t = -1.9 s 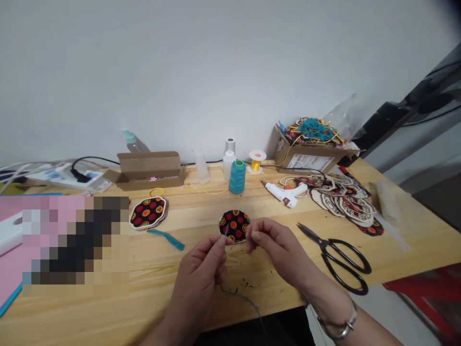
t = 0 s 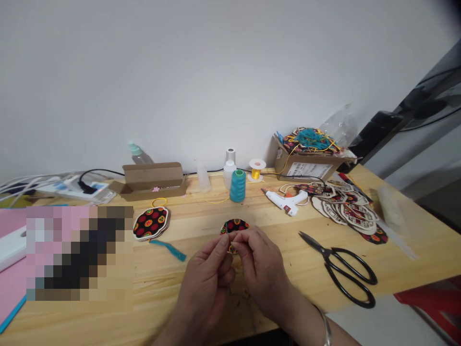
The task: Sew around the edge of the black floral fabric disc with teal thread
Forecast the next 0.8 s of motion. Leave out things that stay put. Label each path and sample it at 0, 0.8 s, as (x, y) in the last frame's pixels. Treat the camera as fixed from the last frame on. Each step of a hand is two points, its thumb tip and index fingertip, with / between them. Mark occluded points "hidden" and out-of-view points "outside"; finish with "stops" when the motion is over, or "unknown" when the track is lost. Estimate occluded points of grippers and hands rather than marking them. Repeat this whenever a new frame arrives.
teal thread strand: (236, 295) (225, 278)
left hand: (231, 236)/(238, 241) (218, 231)/(221, 233)
right hand: (239, 243)/(232, 248) (237, 235)/(230, 238)

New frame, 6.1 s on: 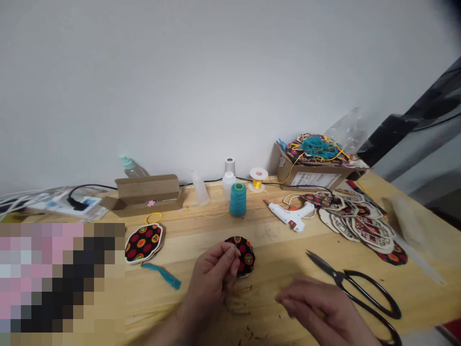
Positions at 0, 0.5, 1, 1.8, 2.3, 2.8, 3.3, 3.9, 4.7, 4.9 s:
teal thread strand: (226, 296) (223, 300) (223, 302) (223, 299) (222, 298) (223, 297) (224, 300) (251, 228) (230, 266) (229, 274)
black scissors: (351, 285) (351, 285) (351, 285) (342, 282) (342, 261) stops
white hot glue gun: (292, 216) (292, 216) (292, 216) (292, 216) (290, 216) (281, 209) stops
left hand: (238, 248)/(236, 255) (234, 244)/(235, 259) (233, 244)/(238, 260) (230, 244)/(234, 250) (232, 245)/(233, 251) (231, 247)/(234, 256) (237, 249)/(239, 267) (231, 245)/(237, 250) (234, 251)/(241, 257) (229, 247)/(231, 251)
right hand: (282, 303)/(280, 319) (231, 247)/(230, 240) (235, 240)/(238, 245) (349, 288)/(339, 268) (303, 230)/(299, 212) (260, 223)/(256, 219) (233, 248)/(231, 247) (279, 208)/(279, 215) (240, 299)/(233, 309) (237, 332)/(235, 341)

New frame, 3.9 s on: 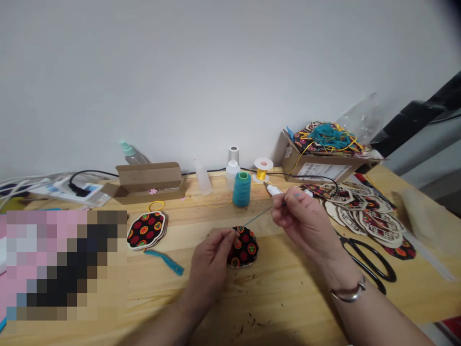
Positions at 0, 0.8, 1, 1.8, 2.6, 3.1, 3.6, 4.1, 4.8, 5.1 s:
teal thread strand: (256, 217) (233, 254) (232, 262) (228, 295) (229, 301) (227, 302) (228, 300) stops
black scissors: (358, 255) (358, 255) (358, 255) (358, 255) (358, 255) (349, 251) (349, 251) (332, 263) (285, 258) (276, 261)
left hand: (234, 234)/(241, 239) (238, 240)/(244, 246) (233, 236)/(234, 240) (231, 235)/(234, 240) (236, 242)/(239, 249) (226, 232)/(237, 243) (226, 235)/(237, 240) (231, 236)/(239, 242) (230, 234)/(235, 241) (232, 235)/(238, 246)
right hand: (287, 196)/(287, 204) (243, 286)/(235, 296) (240, 317)/(238, 325) outside (250, 227)/(243, 230) (345, 248)/(348, 245) (358, 261)/(353, 250) (320, 271)/(319, 257) (268, 270)/(287, 273) (259, 274)/(280, 272)

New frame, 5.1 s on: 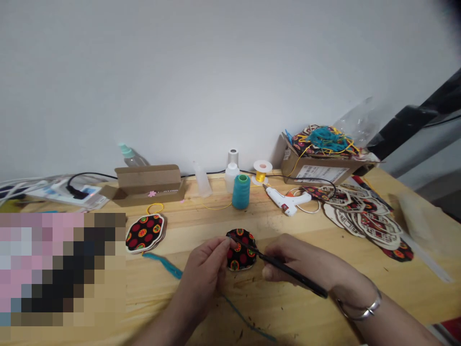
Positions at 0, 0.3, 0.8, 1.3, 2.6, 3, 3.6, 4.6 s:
teal thread strand: (230, 304) (231, 303) (230, 302) (230, 303) (229, 302) (230, 303) (230, 303) (230, 293)
black scissors: (277, 263) (272, 263) (271, 262) (271, 262) (315, 258) (320, 254) stops
left hand: (232, 238)/(237, 248) (233, 239)/(234, 256) (232, 238)/(234, 255) (233, 239)/(236, 251) (218, 230)/(228, 238) (208, 226)/(231, 233) (217, 230)/(233, 223) (223, 232)/(226, 238)
right hand: (259, 276)/(280, 275) (255, 276)/(274, 275) (255, 277)/(271, 275) (256, 277)/(271, 275) (320, 263)/(322, 265) (316, 243)/(319, 249) (225, 257)/(224, 255) (245, 240)/(247, 245)

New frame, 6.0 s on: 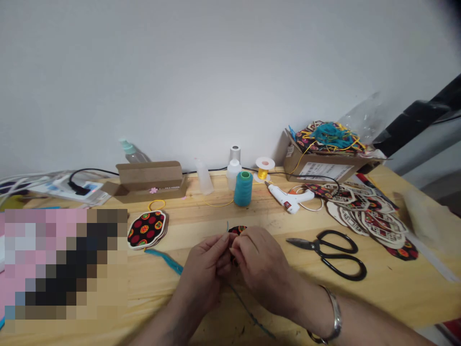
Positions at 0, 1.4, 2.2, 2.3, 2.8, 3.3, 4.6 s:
teal thread strand: (235, 291) (233, 293) (233, 295) (233, 295) (234, 295) (234, 295) (238, 259)
left hand: (232, 234)/(238, 241) (233, 235)/(239, 244) (238, 240)/(242, 251) (236, 239)/(242, 249) (238, 240)/(242, 254) (239, 240)/(244, 254) (236, 239)/(251, 258)
right hand: (238, 249)/(236, 256) (236, 238)/(236, 240) (241, 227)/(241, 241) (243, 225)/(238, 238) (236, 235)/(240, 241) (236, 234)/(238, 239) (253, 250)/(254, 258)

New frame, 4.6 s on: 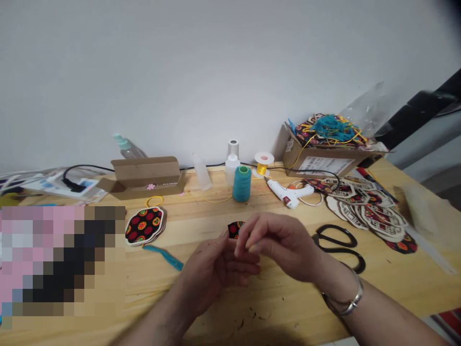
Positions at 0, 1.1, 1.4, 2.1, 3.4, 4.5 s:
teal thread strand: (236, 255) (234, 292) (234, 300) (246, 272) (247, 268) (246, 268)
black scissors: (331, 246) (331, 246) (331, 246) (331, 246) (325, 247) (286, 248)
left hand: (234, 234)/(250, 253) (238, 236)/(242, 242) (237, 236)/(239, 244) (244, 242)/(244, 259) (236, 236)/(240, 242) (233, 230)/(235, 235)
right hand: (251, 246)/(252, 254) outside (238, 289)/(252, 304) (234, 235)/(238, 242) (340, 253)/(324, 242) (268, 249)/(282, 264)

